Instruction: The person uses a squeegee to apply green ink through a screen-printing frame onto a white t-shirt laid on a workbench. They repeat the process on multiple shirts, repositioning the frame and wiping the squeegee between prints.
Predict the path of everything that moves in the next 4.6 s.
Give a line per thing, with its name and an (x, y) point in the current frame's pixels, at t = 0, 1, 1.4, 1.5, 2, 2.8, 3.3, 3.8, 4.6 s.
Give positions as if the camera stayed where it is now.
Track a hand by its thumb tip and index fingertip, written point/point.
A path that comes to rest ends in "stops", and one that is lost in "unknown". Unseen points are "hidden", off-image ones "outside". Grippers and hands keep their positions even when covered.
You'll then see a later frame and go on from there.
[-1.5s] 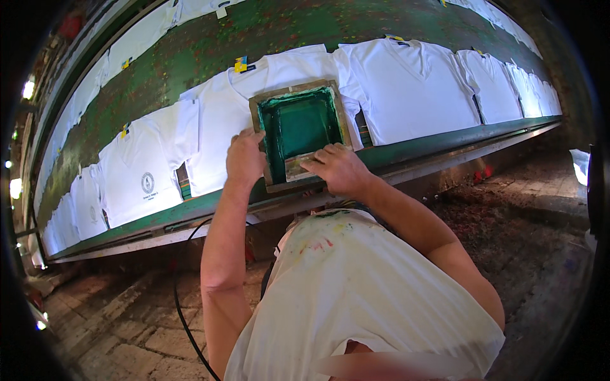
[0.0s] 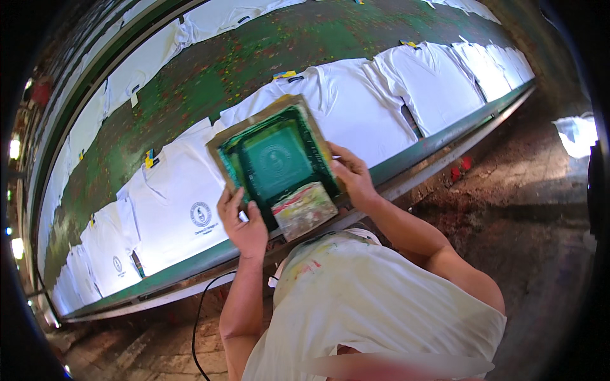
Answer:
wooden screen-printing frame with green mesh: (276, 167) (363, 136) (358, 136) (355, 135) (357, 136) (356, 132) (359, 137) (358, 134) (358, 132)
paint-stained squeegee: (304, 211) (385, 169) (381, 172) (380, 173) (378, 172) (377, 159) (357, 121) (380, 165) (376, 160)
left hand: (251, 205)/(241, 189) (340, 161)/(338, 150) (336, 164)/(332, 153) (335, 164)/(331, 154) (333, 164)/(328, 155) (329, 167)/(327, 149) (329, 166)/(327, 152) (327, 160)/(325, 148) (327, 159)/(326, 151)
right hand: (330, 164)/(326, 147) (402, 135)/(399, 124) (401, 136)/(397, 125) (401, 137)/(396, 125) (399, 135)/(395, 122) (391, 161)/(379, 152) (372, 123)/(355, 116) (391, 181)/(379, 167) (394, 165)/(379, 156)

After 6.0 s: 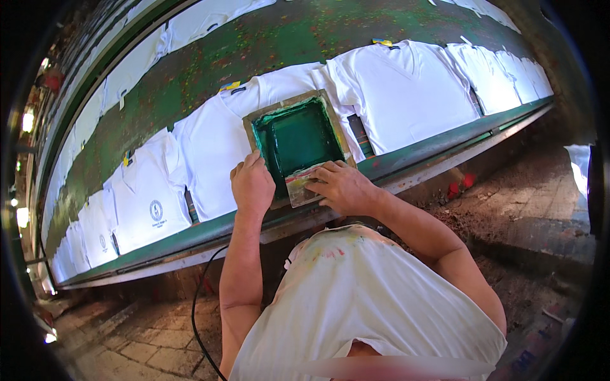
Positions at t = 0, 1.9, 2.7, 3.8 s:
wooden screen-printing frame with green mesh: (298, 145) (428, 102) (437, 103) (434, 101)
paint-stained squeegee: (310, 186) (446, 140) (454, 134) (449, 135)
left hand: (262, 170)/(261, 161) (409, 128)/(407, 112) (423, 121)/(424, 112) (413, 123)/(412, 112)
right hand: (322, 201)/(308, 186) (462, 113)/(456, 102) (464, 114)/(462, 102) (461, 112)/(461, 99)

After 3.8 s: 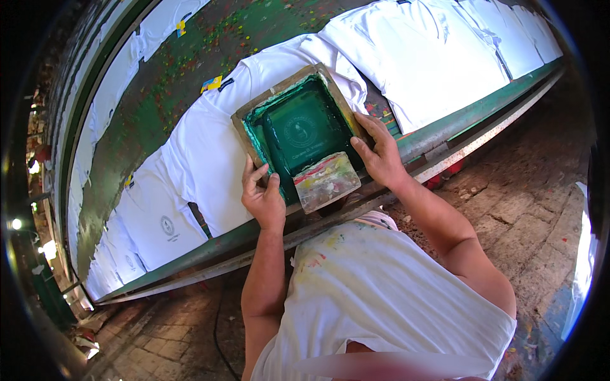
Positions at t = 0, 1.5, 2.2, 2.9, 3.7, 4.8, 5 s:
wooden screen-printing frame with green mesh: (300, 135) (311, 138) (311, 136) (307, 139) (305, 138) (369, 92) (434, 69)
paint-stained squeegee: (327, 182) (293, 126) (304, 140) (287, 124) (324, 183) (403, 148) (465, 120)
left hand: (273, 175)/(265, 164) (256, 148)/(256, 104) (253, 148)/(255, 103) (252, 154)/(251, 106) (258, 156)/(240, 131) (325, 147)/(315, 131) (413, 112)/(410, 93)
right hand: (354, 138)/(357, 112) (319, 125)/(293, 119) (325, 131)/(308, 128) (312, 117)/(287, 115) (346, 204)/(326, 185) (425, 107)/(416, 79) (479, 90)/(471, 70)

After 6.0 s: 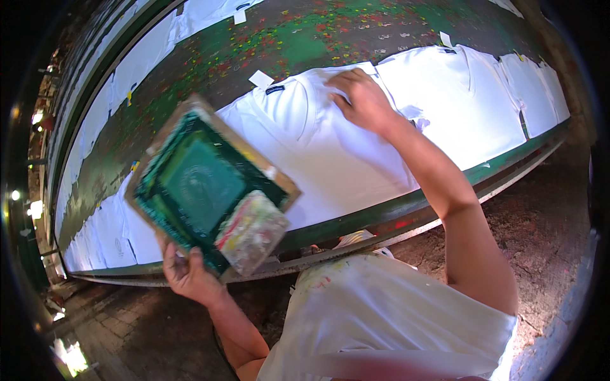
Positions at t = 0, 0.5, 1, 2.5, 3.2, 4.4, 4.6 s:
wooden screen-printing frame with green mesh: (210, 189) (166, 239) (174, 213) (364, 180) (350, 171) stops
paint-stained squeegee: (252, 232) (210, 267) (215, 249) (382, 231) (370, 219) (364, 220) (364, 219)
white V-neck t-shirt: (319, 152) (306, 162) (302, 153) (295, 146) stops
left hand: (195, 251)/(172, 242) (172, 294)/(151, 292) (172, 272)/(149, 267) (323, 215)/(319, 200) (317, 204)/(316, 196) (309, 204)/(306, 196) (309, 203)/(303, 188)
right hand: (336, 97)/(331, 86) (302, 72)/(305, 69) (331, 184)/(320, 147) (425, 187)/(416, 168) (409, 182)/(406, 161) (401, 185)/(400, 160) (403, 186)/(402, 160)

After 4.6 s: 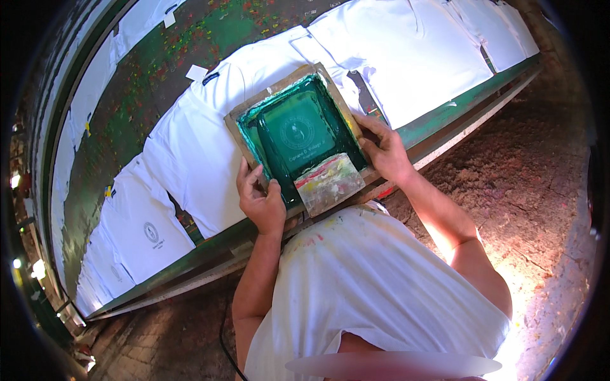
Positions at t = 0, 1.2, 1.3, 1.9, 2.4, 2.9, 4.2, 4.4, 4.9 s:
wooden screen-printing frame with green mesh: (298, 137) (307, 140) (304, 141) (301, 139) (300, 139) (303, 140) (300, 135) (347, 109) (473, 69)
paint-stained squeegee: (329, 184) (294, 127) (300, 143) (301, 144) (315, 176) (288, 117) (332, 189) (377, 165) (487, 110)
left hand: (271, 180)/(261, 166) (242, 144)/(246, 109) (242, 146)/(245, 110) (241, 155)/(241, 110) (241, 157)/(240, 110) (244, 153)/(243, 109) (265, 176)/(255, 161) (302, 149)/(288, 133) (457, 88)/(460, 69)
right hand: (362, 141)/(355, 115) (319, 124)/(293, 119) (328, 140)/(300, 134) (328, 132)/(305, 132) (343, 176)/(317, 172) (318, 113)/(287, 111) (363, 144)/(356, 117) (404, 119)/(396, 93) (501, 85)/(495, 74)

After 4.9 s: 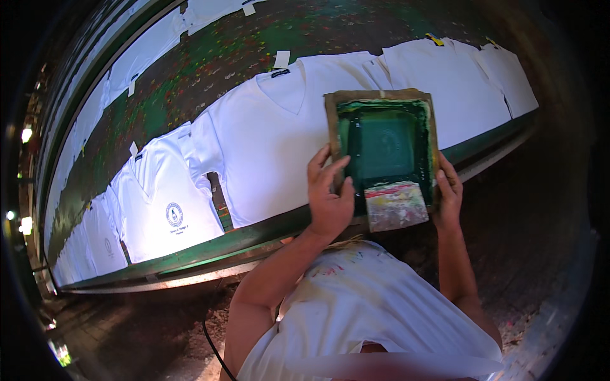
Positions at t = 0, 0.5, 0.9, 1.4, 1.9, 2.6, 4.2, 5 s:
wooden screen-printing frame with green mesh: (383, 152) (346, 146) (345, 146) (343, 145) (344, 144) (351, 141) stops
paint-stained squeegee: (396, 206) (368, 193) (366, 190) (364, 192) (362, 192) (369, 186) stops
left hand: (344, 182)/(343, 160) (316, 181)/(318, 168) (314, 179)/(313, 169) (311, 179)/(310, 171) (309, 178)/(308, 173) (319, 172)/(319, 169) (324, 169)/(324, 168) (322, 167)/(322, 164)
right hand: (436, 170)/(434, 152) (399, 158)/(400, 136) (393, 158)/(396, 134) (389, 160)/(394, 135) (388, 158)/(394, 135) (516, 271)/(514, 267) (505, 317)/(488, 303) (492, 311)/(478, 297)

